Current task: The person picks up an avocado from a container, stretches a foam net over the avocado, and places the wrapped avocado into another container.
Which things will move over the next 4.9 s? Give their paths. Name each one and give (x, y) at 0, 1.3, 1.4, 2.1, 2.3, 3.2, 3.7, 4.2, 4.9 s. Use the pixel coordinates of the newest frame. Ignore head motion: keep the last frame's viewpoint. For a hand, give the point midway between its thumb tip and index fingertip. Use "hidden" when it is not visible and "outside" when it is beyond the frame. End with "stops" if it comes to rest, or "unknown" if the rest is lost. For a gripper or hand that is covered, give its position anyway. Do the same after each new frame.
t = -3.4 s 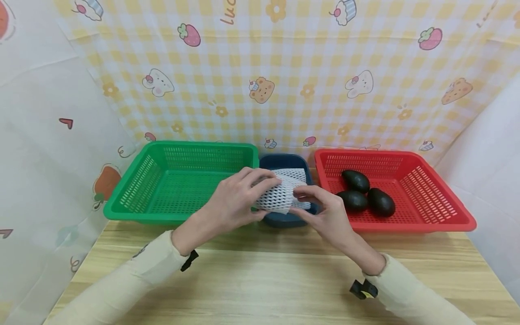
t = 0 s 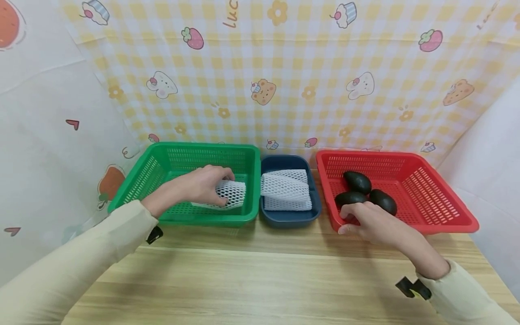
left hand: (227, 193) (257, 197) (265, 199) (283, 224) stops
right hand: (339, 230) (339, 230) (339, 230) (338, 230) (339, 230) (338, 231) (347, 219) (375, 198) (389, 193)

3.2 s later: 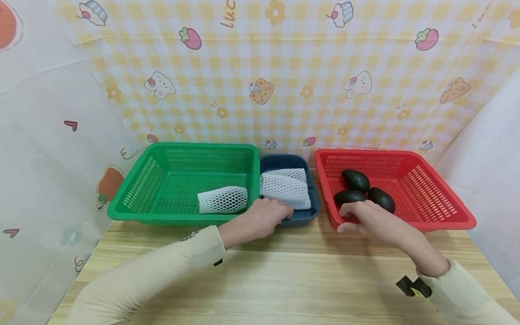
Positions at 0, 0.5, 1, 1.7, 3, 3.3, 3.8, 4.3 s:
right hand: (337, 229) (346, 218) (373, 196) (387, 191) (377, 201) (376, 201) (383, 194) unknown

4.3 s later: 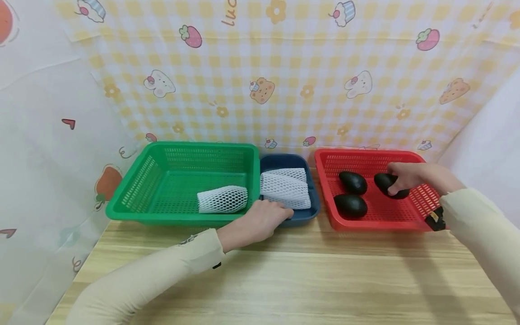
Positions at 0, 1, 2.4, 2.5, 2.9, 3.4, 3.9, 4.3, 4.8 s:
dark avocado: (381, 191) (366, 183) (318, 226) (316, 231) (309, 248) (305, 256) stops
white foam net sleeve: (284, 187) (284, 187) (284, 187) (284, 187) (284, 187) (284, 187) (284, 187) (284, 187) (295, 191)
left hand: (281, 219) (282, 220) (282, 220) (282, 220) (282, 221) (281, 221) (282, 221) (292, 201) (292, 197)

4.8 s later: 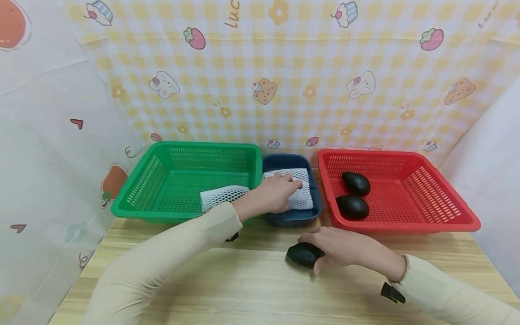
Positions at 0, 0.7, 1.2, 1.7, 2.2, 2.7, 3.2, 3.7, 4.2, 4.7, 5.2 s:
white foam net sleeve: (296, 190) (294, 192) (294, 191) (295, 191) (293, 196) (291, 200) (290, 199) (290, 199) (291, 201) (299, 195) (287, 192)
left hand: (294, 197) (287, 189) (284, 190) (287, 187) (281, 192) (277, 198) (274, 198) (275, 197) (278, 199) (266, 199) (258, 187)
right hand: (304, 259) (304, 260) (303, 259) (303, 259) (303, 259) (304, 259) (308, 240) (315, 209) (313, 212) (327, 196) (315, 201)

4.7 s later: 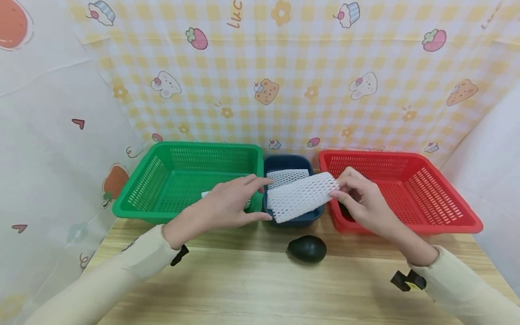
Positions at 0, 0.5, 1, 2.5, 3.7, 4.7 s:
dark avocado: (307, 248) (307, 248) (307, 248) (307, 249) (307, 245) (329, 206)
white foam net sleeve: (302, 197) (290, 194) (281, 194) (275, 207) (272, 207) (271, 205)
left hand: (268, 200) (260, 188) (249, 176) (249, 193) stops
right hand: (329, 197) (317, 202) (308, 217) (304, 250) (302, 249) (324, 211)

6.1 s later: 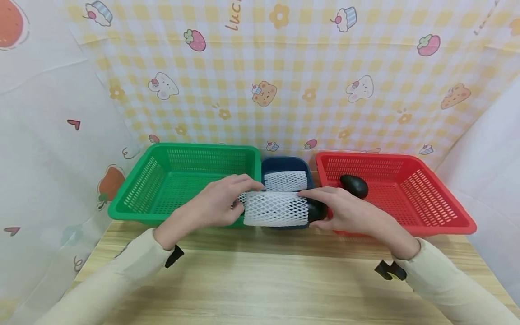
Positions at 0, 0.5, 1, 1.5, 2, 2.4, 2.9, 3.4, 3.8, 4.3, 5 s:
dark avocado: (310, 209) (306, 212) (303, 212) (301, 213) (299, 212) (297, 212) (293, 211) (293, 209) (292, 208) (288, 209) (285, 212)
white foam net sleeve: (275, 209) (285, 211) stops
left hand: (251, 197) (287, 211) (283, 211) (282, 211) (281, 211) (281, 210) (280, 212) (283, 210) (286, 210) (288, 211) (291, 214)

